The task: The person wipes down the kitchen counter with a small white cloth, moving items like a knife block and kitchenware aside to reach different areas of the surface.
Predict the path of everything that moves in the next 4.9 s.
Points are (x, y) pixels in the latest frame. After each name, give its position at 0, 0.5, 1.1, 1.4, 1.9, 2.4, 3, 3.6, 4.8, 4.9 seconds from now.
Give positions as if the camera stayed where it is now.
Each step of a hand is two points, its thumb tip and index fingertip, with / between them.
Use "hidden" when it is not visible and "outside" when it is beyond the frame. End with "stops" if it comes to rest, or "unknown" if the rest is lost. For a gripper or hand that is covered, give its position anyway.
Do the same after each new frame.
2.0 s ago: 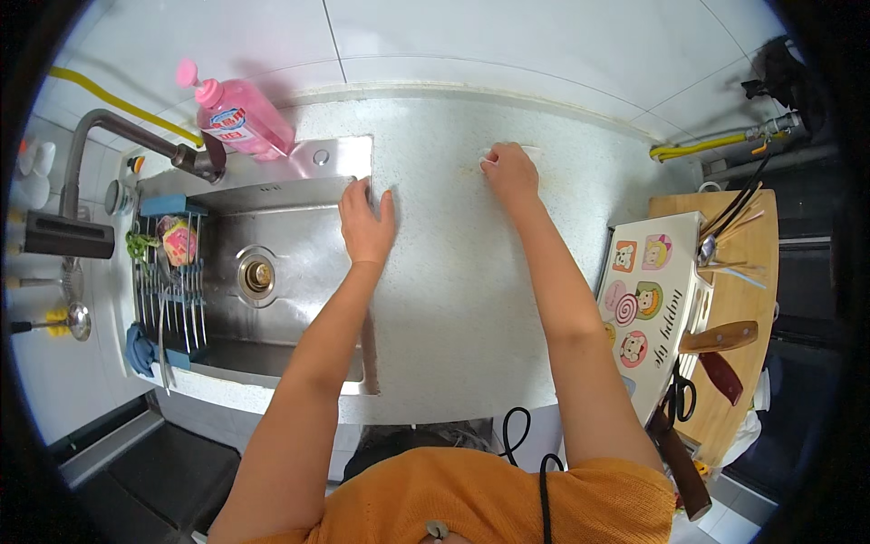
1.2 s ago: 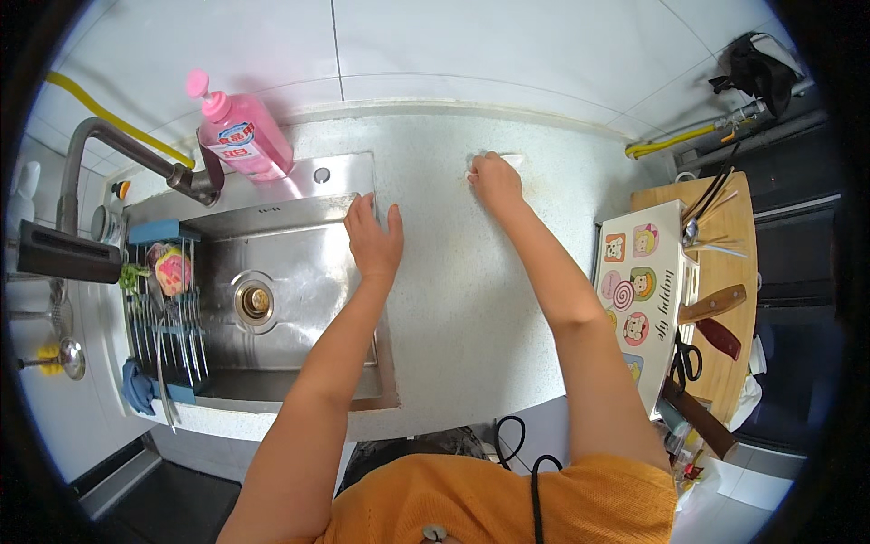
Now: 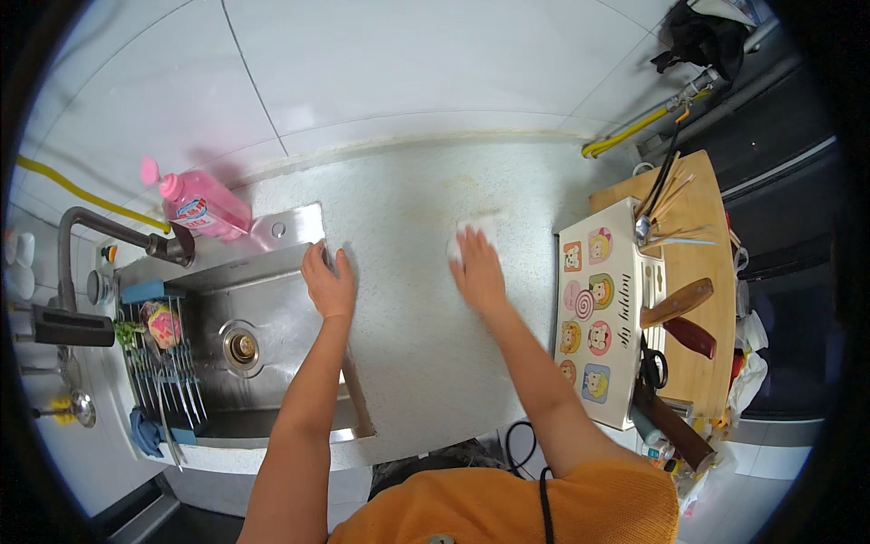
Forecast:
small white cloth: (473, 235) (463, 181) (426, 177) (419, 308) (497, 226) (526, 343) (533, 215) (358, 194) (370, 369) (370, 393)
left hand: (341, 254)/(320, 245) (342, 250)/(321, 241) (336, 254)/(318, 245) (327, 254)/(313, 247) (330, 250)/(317, 244) (326, 250)/(314, 244) (329, 253)/(315, 247) (295, 277)/(300, 275) (300, 374)/(303, 366) (307, 377)/(308, 368)
right hand: (454, 263)/(462, 236) (435, 204)/(444, 180) (420, 202)/(409, 187) (430, 346)/(408, 329) (483, 254)/(482, 230) (503, 371)/(506, 343) (510, 225)/(519, 204) (356, 234)/(344, 208) (381, 405)/(360, 385) (384, 426)/(365, 409)

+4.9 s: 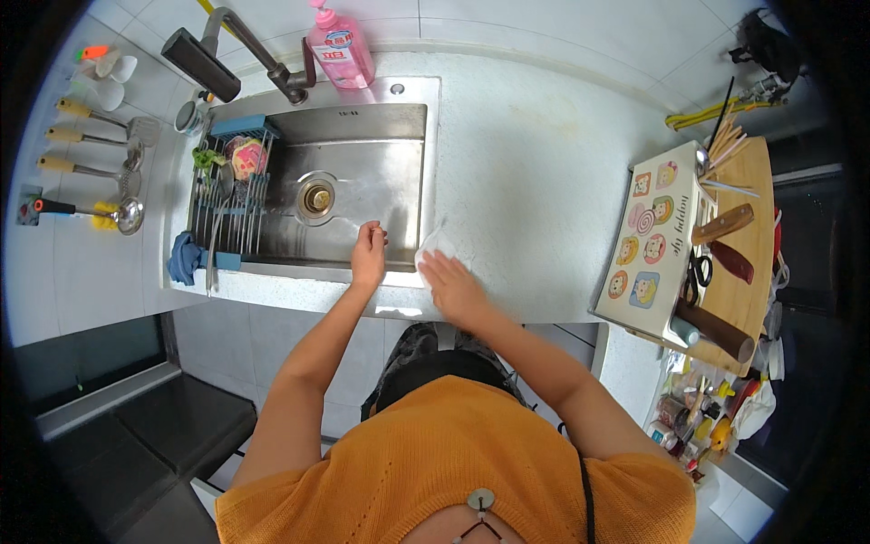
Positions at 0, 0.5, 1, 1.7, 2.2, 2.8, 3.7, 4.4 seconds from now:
small white cloth: (435, 252) (557, 278) (522, 288) (570, 196) (578, 100) (490, 104) (525, 73) (625, 104)
left hand: (377, 228)/(379, 224) (374, 229)/(376, 228) (380, 234)/(379, 230) (436, 151)/(423, 132) (446, 144)/(432, 123) stops
right hand: (436, 290)/(425, 265) (542, 313)/(547, 285) (513, 326)/(510, 298) (545, 220)/(552, 195) (560, 118)/(565, 100) (487, 137)/(481, 114) (509, 83)/(512, 75) (610, 114)/(613, 103)

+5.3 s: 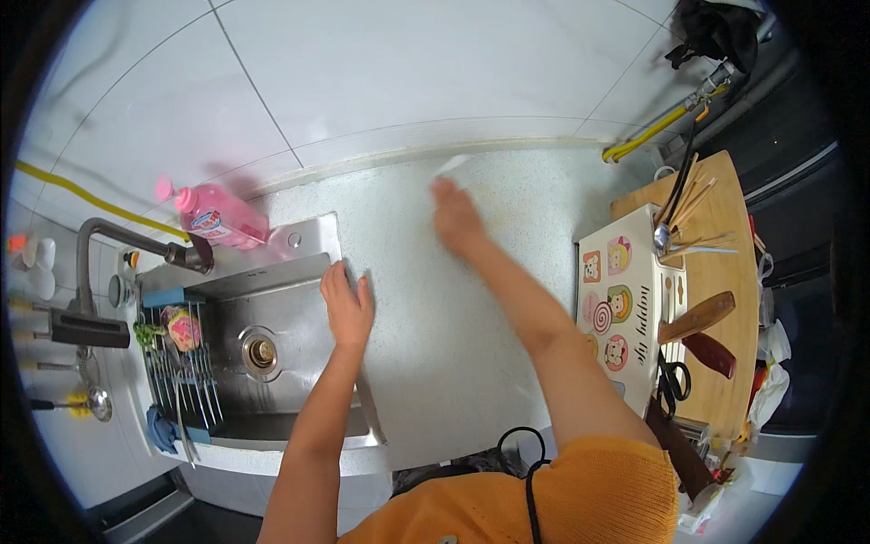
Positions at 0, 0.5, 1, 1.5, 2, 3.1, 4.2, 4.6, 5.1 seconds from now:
small white cloth: (449, 171) (550, 201) (430, 237) (439, 214) (523, 182) (457, 394) (550, 253) (428, 220) (530, 382)
left hand: (361, 283)/(341, 264) (357, 281)/(339, 264) (358, 280)/(339, 265) (359, 280)/(339, 264) (360, 279)/(339, 264) (339, 385)/(337, 373) (349, 392)/(343, 378) (345, 391)/(339, 378) (345, 380)/(339, 366)
right hand: (441, 210)/(436, 186) (527, 223)/(532, 200) (425, 269)/(421, 244) (436, 256)/(431, 229) (501, 198)/(503, 179) (468, 427)/(451, 408) (519, 275)/(531, 251) (422, 265)/(416, 239) (530, 416)/(520, 397)

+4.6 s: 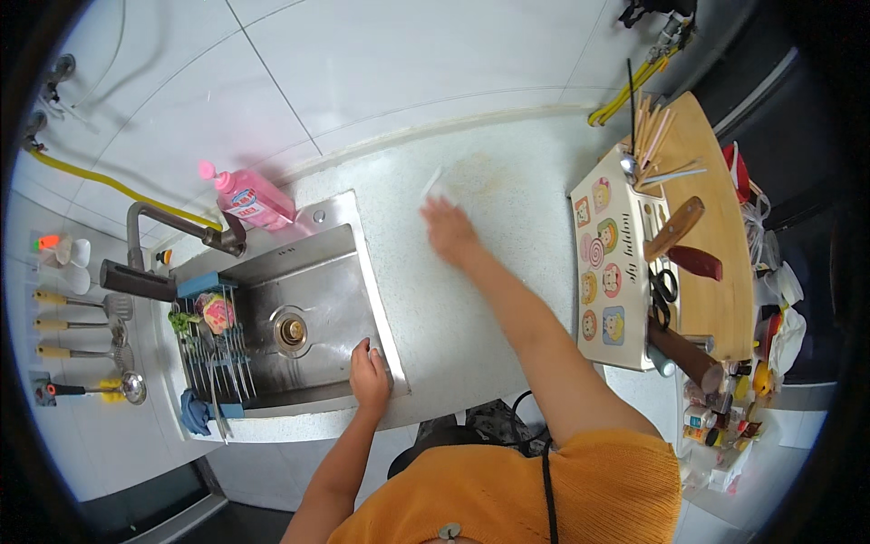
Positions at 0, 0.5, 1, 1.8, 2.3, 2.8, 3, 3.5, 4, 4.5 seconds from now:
small white cloth: (435, 190) (545, 330) (587, 366) (582, 366) (569, 378) (552, 376) (557, 378) (573, 297) (549, 222) (546, 186)
white knife block with utensils and cutting board: (631, 256) (631, 256) (631, 256) (626, 256) (632, 261) (626, 277) (606, 283) (545, 239) (506, 170) (486, 132)
left hand: (372, 351)/(366, 341) (372, 342)/(366, 331) (380, 348)/(374, 335) (566, 159)/(565, 150) (576, 142)/(577, 144) (553, 150)/(564, 156) (504, 168)/(517, 168) (422, 251)/(398, 232) (428, 215)/(365, 208) (430, 176)/(367, 168)
right hand: (434, 231)/(427, 209) (548, 365)/(537, 346) (592, 385)/(588, 369) (598, 357)/(609, 339) (584, 376)/(617, 356) (568, 368)/(597, 351) (578, 364)/(594, 347) (577, 279)/(584, 261) (544, 199)/(552, 169) (537, 162)/(542, 139)

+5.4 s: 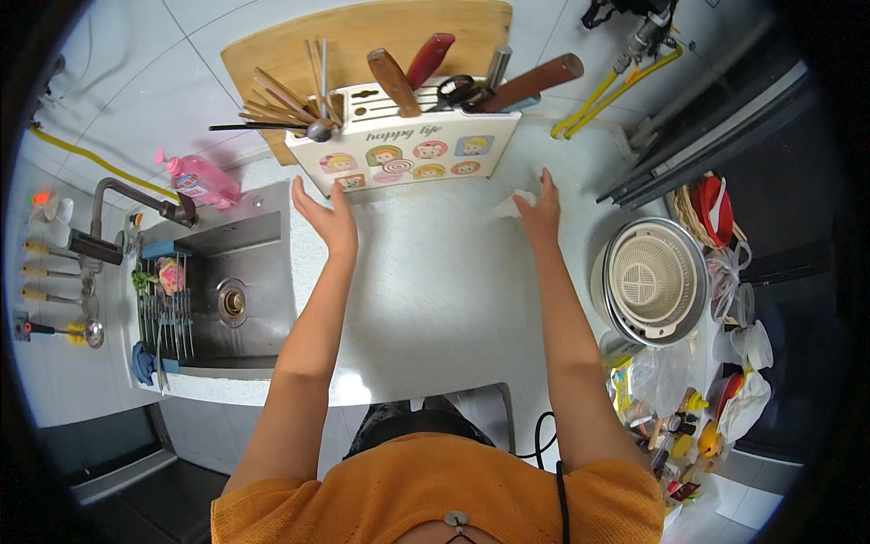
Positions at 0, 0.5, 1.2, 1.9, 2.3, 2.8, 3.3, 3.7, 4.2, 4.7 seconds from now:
small white cloth: (514, 205) (511, 244) (512, 175) (507, 174) (501, 132) (578, 162) (553, 128) (545, 116) (510, 112) (500, 155)
left hand: (340, 186)/(303, 178) (410, 245)/(404, 229) (411, 247)/(404, 231) (408, 248)/(401, 232) stops
right hand: (514, 197)/(542, 169) (508, 270)/(515, 248) (506, 193)/(508, 180) (499, 201)/(502, 181) (501, 148)/(501, 132) (563, 172)/(574, 163) (550, 149)/(550, 138) (538, 127)/(541, 118) (510, 128)/(509, 118) (498, 170)/(496, 159)

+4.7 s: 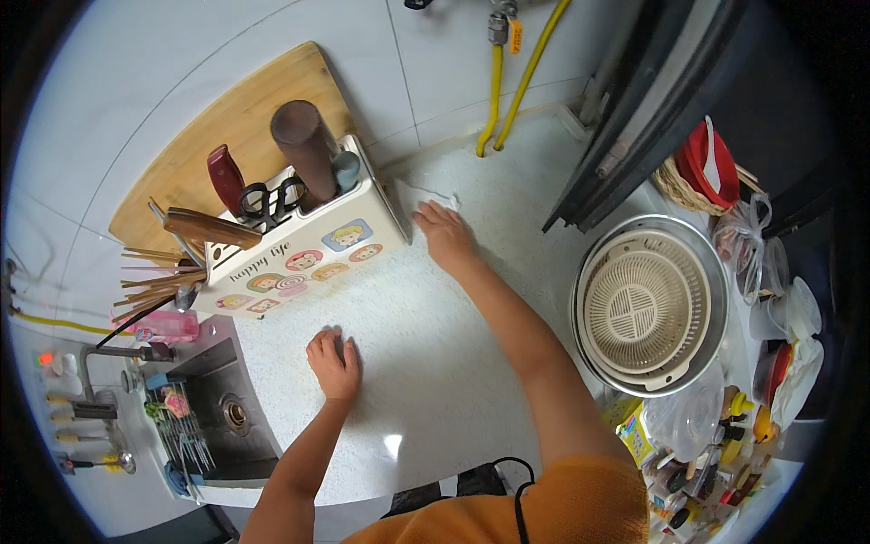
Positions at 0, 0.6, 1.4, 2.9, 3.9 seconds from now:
small white cloth: (426, 201) (569, 227) (545, 273) hidden (568, 183)
right hand: (429, 219)/(423, 206) (538, 228)/(553, 212) (529, 298)/(547, 277) (566, 222)/(581, 214) (548, 203)/(555, 193)

